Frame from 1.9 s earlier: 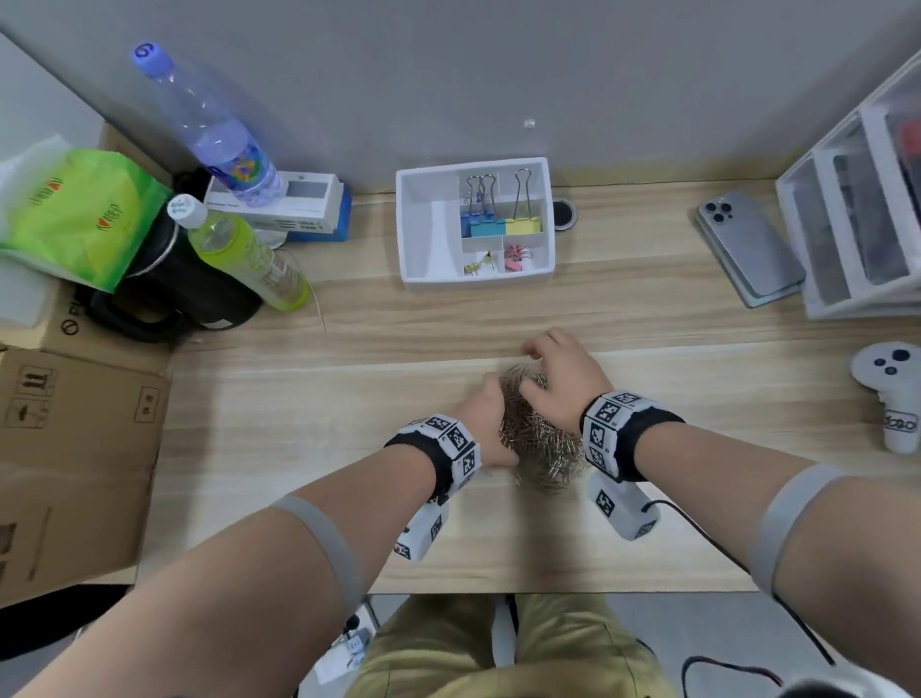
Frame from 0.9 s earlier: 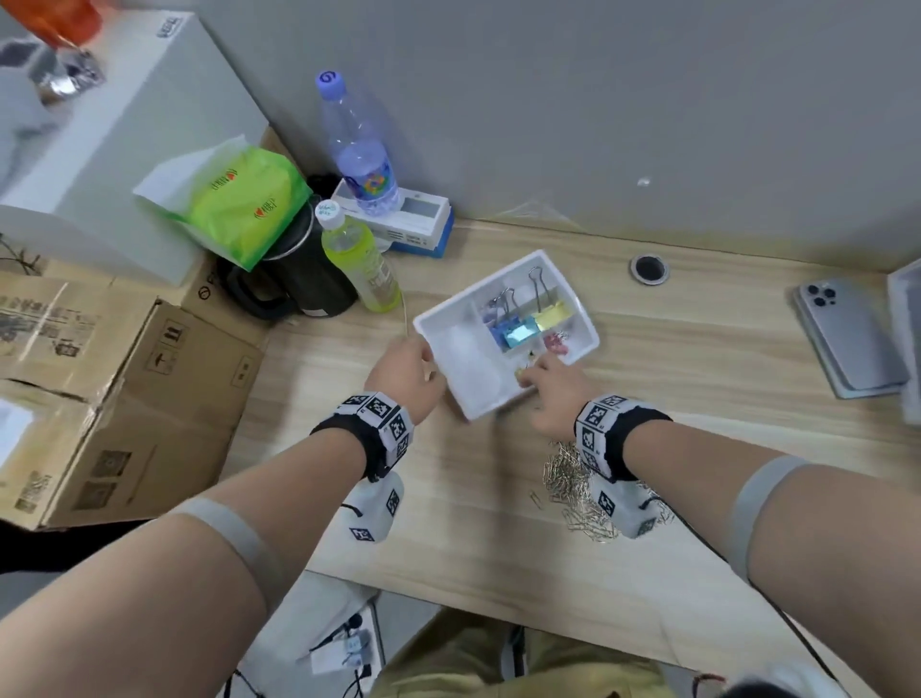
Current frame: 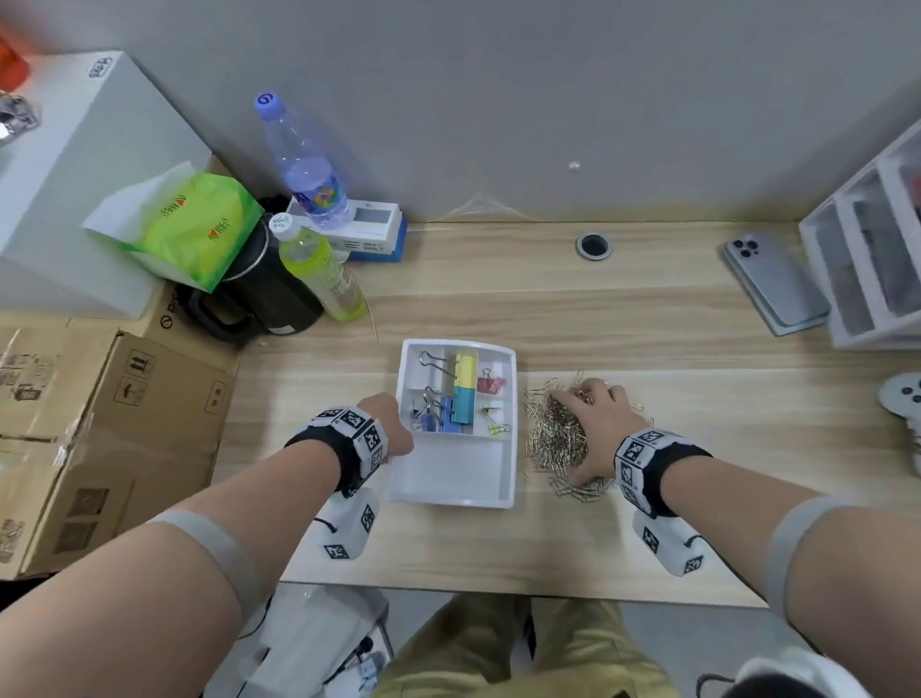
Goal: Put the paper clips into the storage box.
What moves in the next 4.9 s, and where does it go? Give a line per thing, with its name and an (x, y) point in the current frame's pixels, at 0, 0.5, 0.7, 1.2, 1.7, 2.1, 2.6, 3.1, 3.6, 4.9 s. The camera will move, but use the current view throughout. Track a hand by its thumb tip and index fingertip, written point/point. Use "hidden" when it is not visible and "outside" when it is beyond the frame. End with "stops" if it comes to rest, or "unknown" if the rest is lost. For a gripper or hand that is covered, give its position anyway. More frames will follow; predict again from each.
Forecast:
white compartment storage box: (456, 423) (481, 417) stops
bunch of silver paper clips: (564, 438) (578, 444) (578, 447) (586, 447) (525, 441) (467, 460) (586, 447) (580, 447) (561, 447) (538, 445)
left hand: (391, 442)/(392, 442) (418, 442)/(416, 437) (417, 441)/(417, 435) (420, 437)/(421, 430) (423, 434)/(422, 434) (427, 433)/(423, 430) (432, 431)/(426, 434) (428, 435)/(422, 436) stops
right hand: (570, 486)/(554, 393) (556, 472)/(549, 401) (558, 452)/(550, 420) (573, 440)/(563, 425) (513, 451)/(503, 435) (489, 463)/(477, 443) (598, 480)/(612, 381) (571, 472)/(568, 409) (545, 476)/(543, 406) (523, 447)/(515, 441)

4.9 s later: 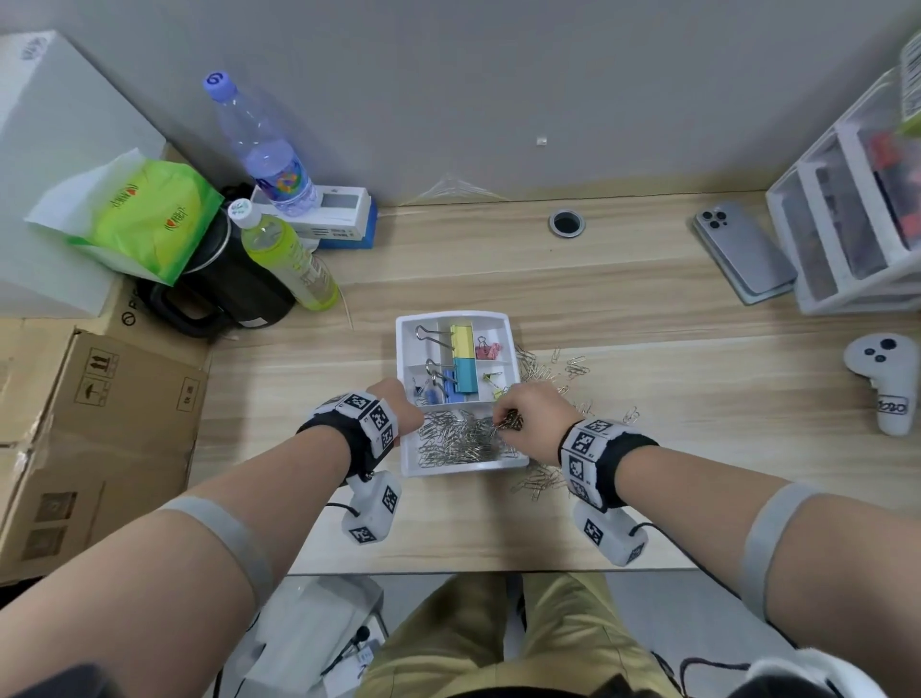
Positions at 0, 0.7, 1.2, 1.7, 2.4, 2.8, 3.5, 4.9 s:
white compartment storage box: (459, 393) (452, 397) (446, 402) (439, 407) (437, 407) (446, 405) (461, 400) (463, 397)
bunch of silver paper clips: (511, 420) (547, 427) (554, 430) (553, 408) (555, 401) (557, 400) (537, 400) (483, 437)
right hand: (501, 426)/(494, 420) (521, 415)/(524, 387) (577, 430)/(582, 478) (524, 452)/(516, 489) (573, 396)/(592, 375) (572, 444)/(586, 383) (522, 433)/(524, 374) (472, 448)/(463, 433)

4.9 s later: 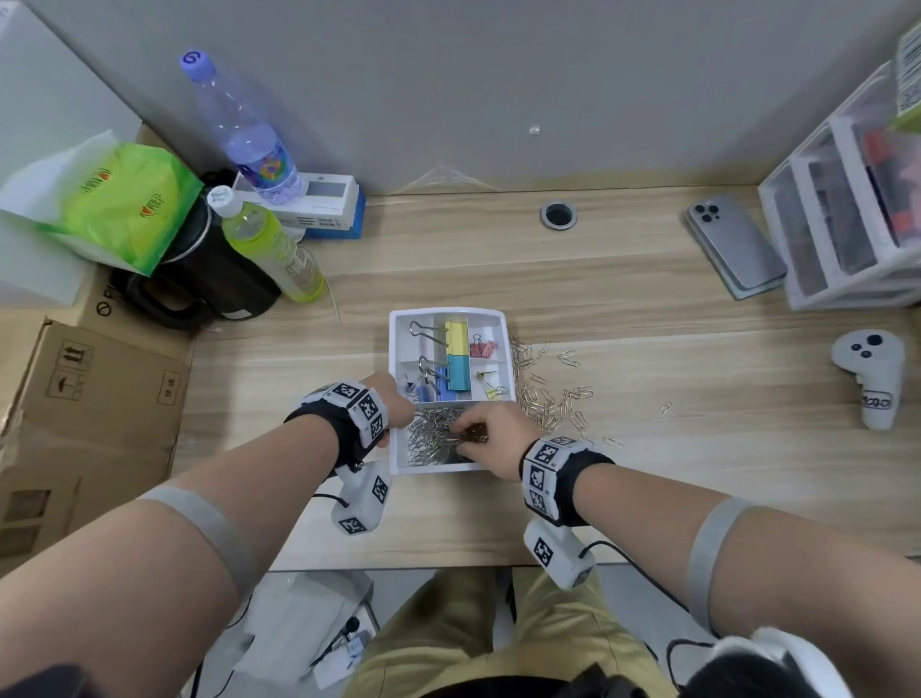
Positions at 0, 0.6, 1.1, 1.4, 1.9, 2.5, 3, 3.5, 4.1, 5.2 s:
bunch of silver paper clips: (472, 432) (453, 438) stops
left hand: (396, 415)/(397, 412) (385, 417)/(385, 416) (385, 417)/(385, 416) (382, 418)/(387, 412) (384, 417)/(385, 415) (377, 415)/(383, 414) (381, 414)/(387, 411) (380, 415)/(385, 414) (380, 419)/(383, 417) (386, 425)/(385, 425)
right hand: (460, 443)/(452, 428) (640, 410)/(658, 392) (642, 400)/(669, 386) (641, 411)/(661, 405) (572, 405)/(581, 379) (514, 383)/(509, 359) (549, 383)/(561, 354) (564, 414)/(572, 369) (550, 447)/(546, 399) (508, 457)/(509, 386)

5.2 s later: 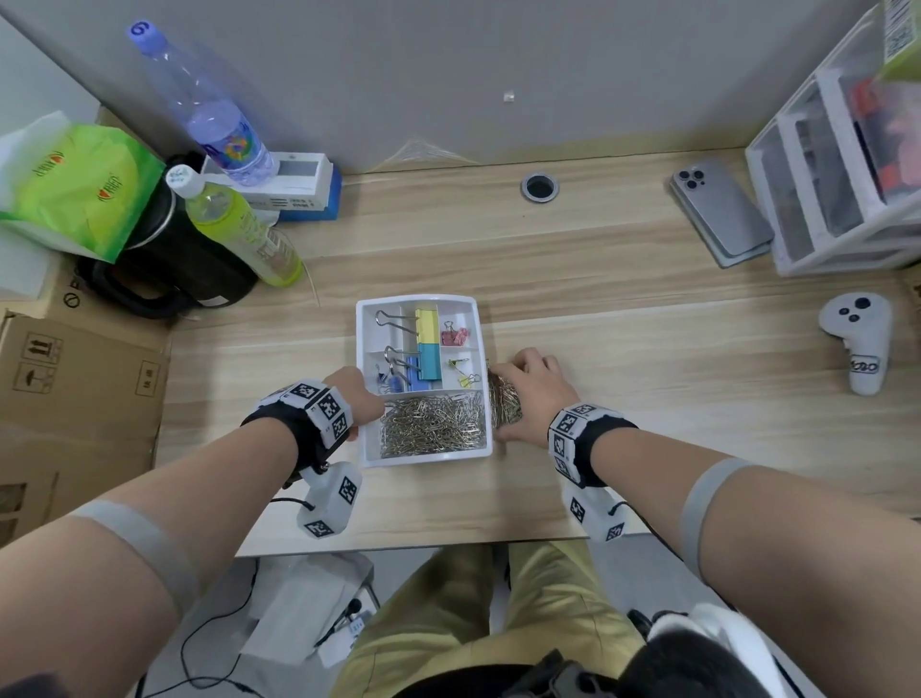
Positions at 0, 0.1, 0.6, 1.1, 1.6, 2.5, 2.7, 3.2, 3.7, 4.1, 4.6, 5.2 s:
right hand: (492, 436)/(493, 365) (494, 428)/(492, 371) (515, 403)/(505, 398) (513, 399)/(506, 394) (439, 428)/(432, 417) (498, 430)/(496, 375) (493, 422)/(488, 377) (506, 408)/(491, 396) (509, 404)/(499, 401) (512, 407)/(498, 408) (490, 398)/(479, 397) (510, 414)/(511, 354)

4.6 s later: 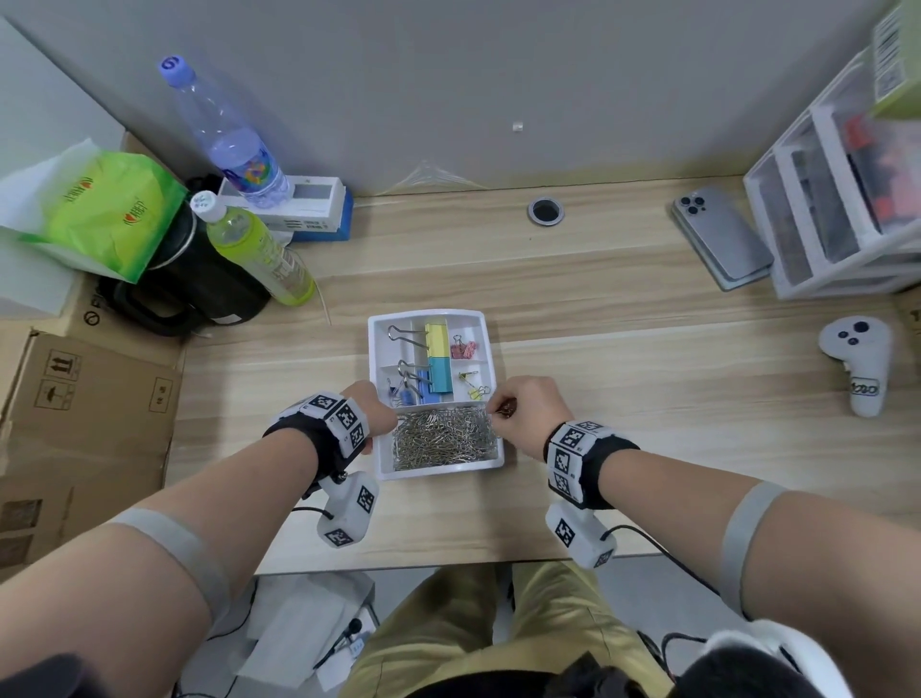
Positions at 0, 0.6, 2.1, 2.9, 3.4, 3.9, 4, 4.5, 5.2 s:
right hand: (499, 417)/(487, 416) (517, 432)/(518, 373) (519, 419)/(508, 419) (451, 433)/(444, 427) (516, 431)/(519, 375) (496, 441)/(497, 402) (497, 438)/(499, 406) (502, 424)/(493, 418) (513, 410)/(497, 411)

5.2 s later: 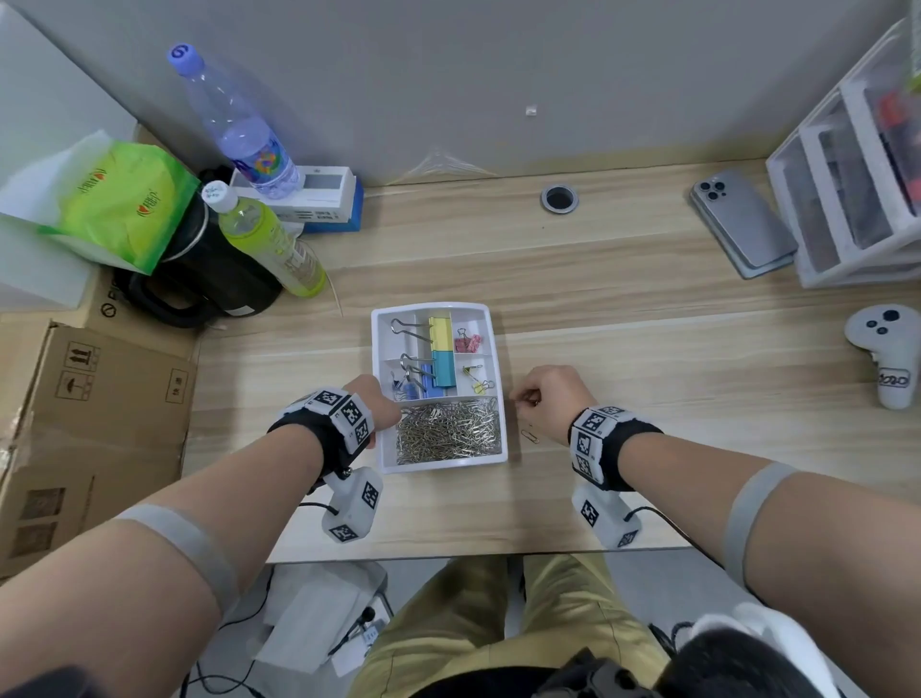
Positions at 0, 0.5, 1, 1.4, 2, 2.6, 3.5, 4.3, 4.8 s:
white compartment storage box: (437, 387) (437, 386) (438, 387) (438, 387) (438, 387) (437, 386) (437, 387) (439, 386) (456, 393)
right hand: (526, 401)/(510, 402) (456, 425)/(443, 420) (567, 407)/(555, 407) (518, 419)/(535, 409) (525, 433)/(520, 427) (534, 431)/(516, 429) (523, 406)/(516, 381) (484, 406)/(482, 371) (535, 346)/(540, 320)

